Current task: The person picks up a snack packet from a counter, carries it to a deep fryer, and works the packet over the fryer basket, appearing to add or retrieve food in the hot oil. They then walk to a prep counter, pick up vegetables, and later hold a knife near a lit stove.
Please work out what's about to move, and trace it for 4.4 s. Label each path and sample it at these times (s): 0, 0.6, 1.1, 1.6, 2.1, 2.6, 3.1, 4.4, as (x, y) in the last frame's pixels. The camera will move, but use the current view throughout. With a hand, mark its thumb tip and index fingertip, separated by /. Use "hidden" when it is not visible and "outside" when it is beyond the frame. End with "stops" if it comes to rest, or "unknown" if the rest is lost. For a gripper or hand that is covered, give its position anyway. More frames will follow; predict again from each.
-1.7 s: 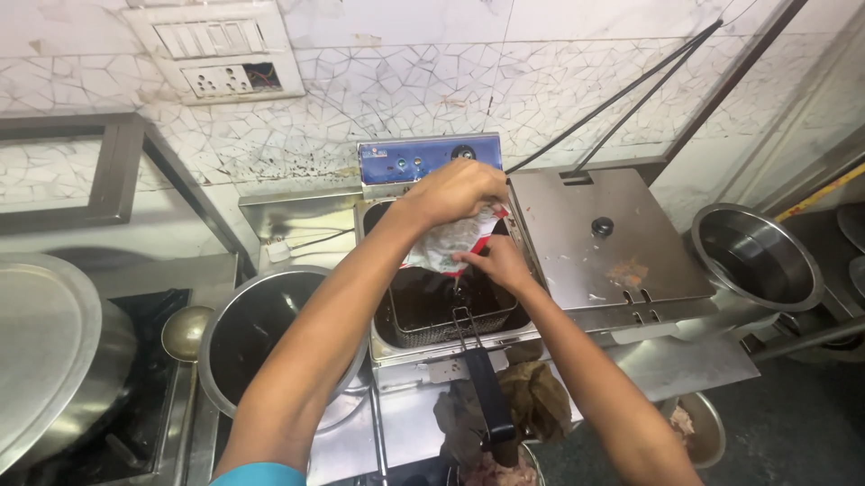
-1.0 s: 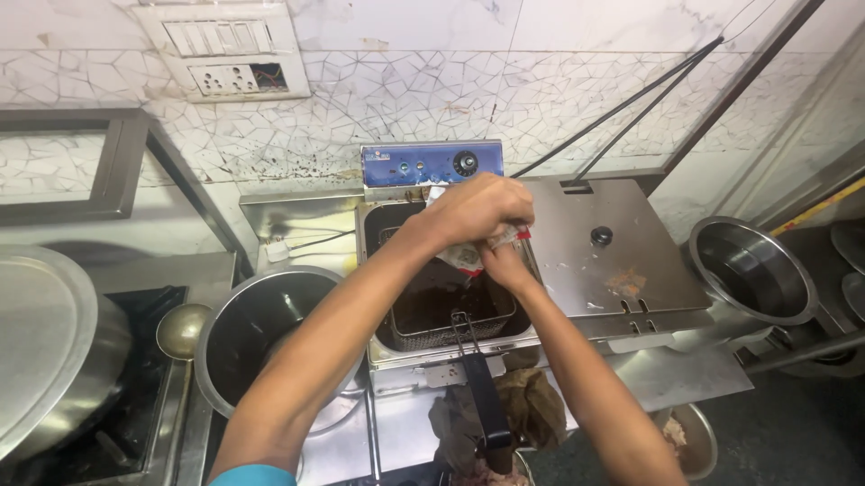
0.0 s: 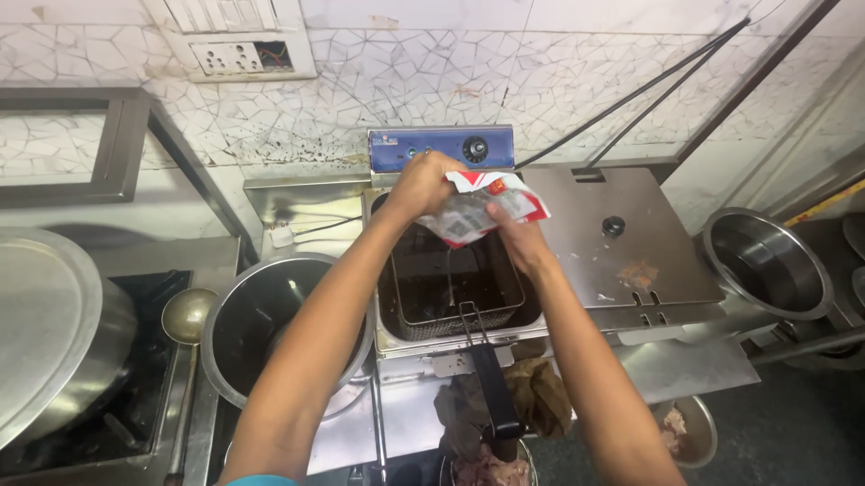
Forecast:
red and white oil packet: (478, 209) (485, 209) (497, 206) (488, 217) (486, 212) (487, 197) (460, 201) (451, 161)
left hand: (462, 184)/(474, 174) (490, 186)/(505, 177) (501, 171)/(506, 177) (506, 185)/(517, 192) (481, 167)/(489, 183) (461, 227)/(466, 202) (471, 203)/(461, 186) (460, 167)/(465, 183)
right hand: (485, 208)/(484, 188) (481, 201)/(482, 189) (483, 233)/(479, 224) (453, 242)/(444, 212) (460, 220)/(463, 206) (454, 211)/(454, 202) (452, 221)/(461, 182) (462, 226)/(451, 201)

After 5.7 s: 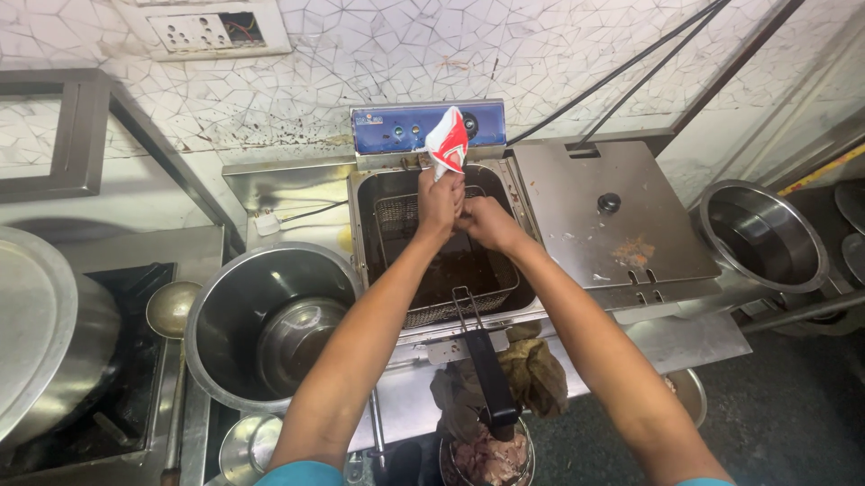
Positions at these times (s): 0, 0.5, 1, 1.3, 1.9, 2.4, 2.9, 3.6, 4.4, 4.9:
red and white oil packet: (447, 154) (441, 156) (449, 166) (441, 167) (446, 164) (437, 166) (446, 176) (511, 188) (599, 342) (590, 335)
left hand: (456, 165)/(453, 187) (449, 161)/(444, 190) (460, 142)/(468, 155) (453, 145)/(450, 166) (454, 139)/(451, 170) (442, 135)/(443, 167) (451, 147)/(453, 177) (470, 234)/(453, 197) outside outside
right hand: (453, 224)/(450, 218) (448, 228)/(445, 229) (450, 225)/(449, 223) (450, 228)/(453, 218) (458, 226)/(460, 221) (452, 235)/(457, 223) (460, 239)/(463, 235) (474, 238)/(478, 230) (573, 357)/(571, 358) unknown

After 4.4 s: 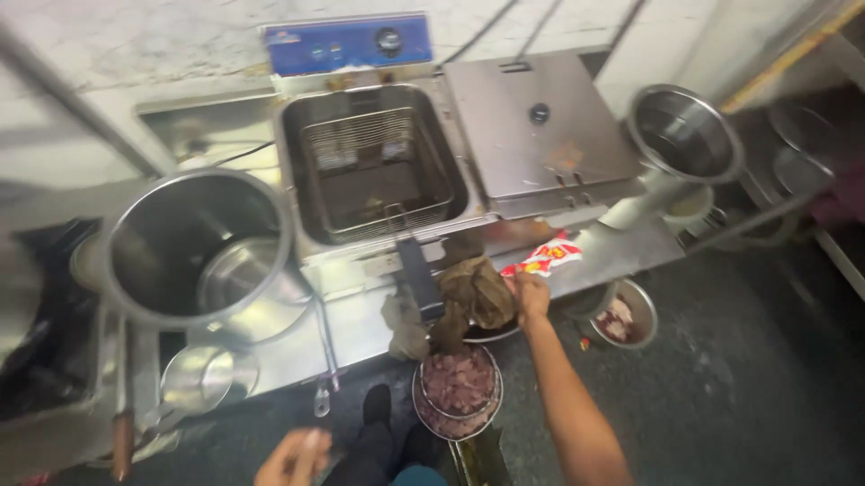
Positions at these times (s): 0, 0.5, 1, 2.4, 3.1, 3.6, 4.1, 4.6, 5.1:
white plug with black cord: (192, 163) (192, 163) (192, 163) (153, 42) outside outside outside stops
left hand: (307, 428)/(315, 434) (221, 415)/(232, 411) (123, 203)/(119, 198) (94, 28)/outside outside outside outside (119, 194)/(96, 205) unknown

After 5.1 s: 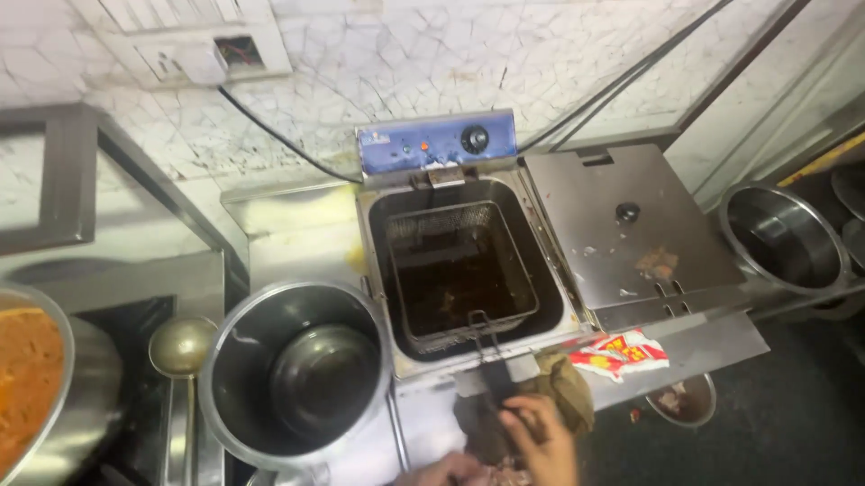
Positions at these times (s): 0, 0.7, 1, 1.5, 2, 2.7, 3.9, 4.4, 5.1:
red and white oil packet: (619, 355) (619, 355) (619, 355) (644, 370) (553, 311) (487, 235) (477, 226) (480, 253) (452, 234)
right hand: (506, 414)/(510, 403) (509, 421)/(507, 415) (590, 377)/(585, 374) (628, 389)/(661, 385) (619, 380)/(672, 322) (570, 263)/(564, 236) (511, 204)/(508, 182) (482, 212)/(477, 207) (494, 245)/(491, 240)

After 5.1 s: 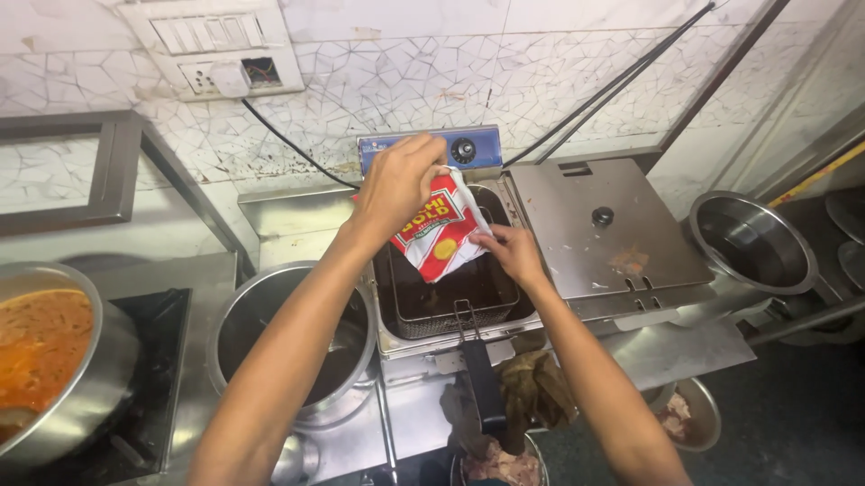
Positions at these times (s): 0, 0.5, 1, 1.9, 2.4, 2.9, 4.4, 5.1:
red and white oil packet: (435, 224) (433, 228) (428, 237) (458, 230) (447, 218) (458, 242) (446, 244) (453, 239)
left hand: (438, 162)/(432, 156) (458, 184)/(450, 175) (446, 193)/(449, 161) (413, 221)/(411, 226) (430, 206)/(436, 187) (444, 217)/(454, 215) (468, 236)/(472, 222) (446, 216)/(460, 214)
right hand: (474, 237)/(472, 234) (470, 215)/(474, 183) (448, 194)/(446, 184) (486, 173)/(487, 169) (494, 173)/(493, 169) (435, 213)/(431, 201) (463, 212)/(452, 199) (461, 216)/(449, 203)

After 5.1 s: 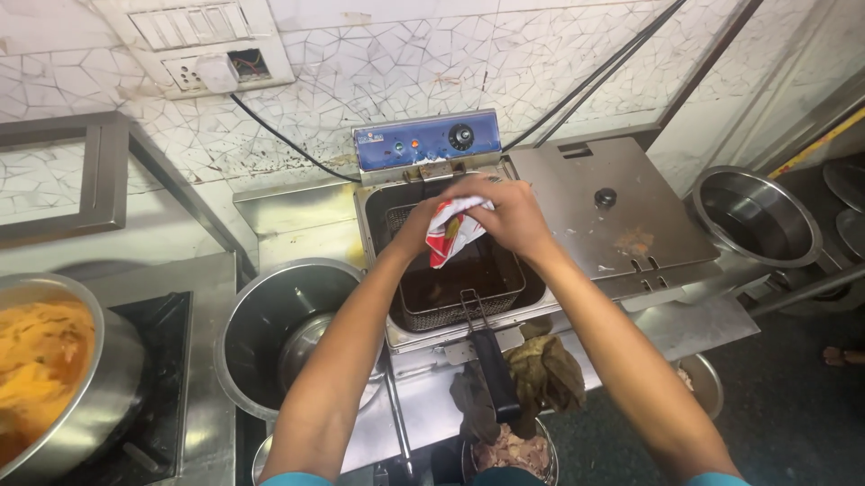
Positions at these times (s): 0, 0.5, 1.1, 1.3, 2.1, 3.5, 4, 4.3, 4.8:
red and white oil packet: (456, 229) (456, 222) (456, 221) (448, 215) (456, 195) (444, 195) (451, 186) stops
left hand: (446, 206)/(461, 203) (453, 204)/(461, 173) (462, 202)/(463, 175) (470, 204)/(470, 175) (456, 195)/(451, 177) (462, 218)/(452, 213) (465, 212)/(457, 208) stops
right hand: (464, 206)/(451, 193) (489, 198)/(478, 198) (483, 209)/(468, 207) (472, 214)/(462, 210) (457, 213)/(460, 186) (462, 232)/(453, 230) (461, 234)/(458, 224) (465, 237)/(458, 227) (468, 240)/(458, 226)

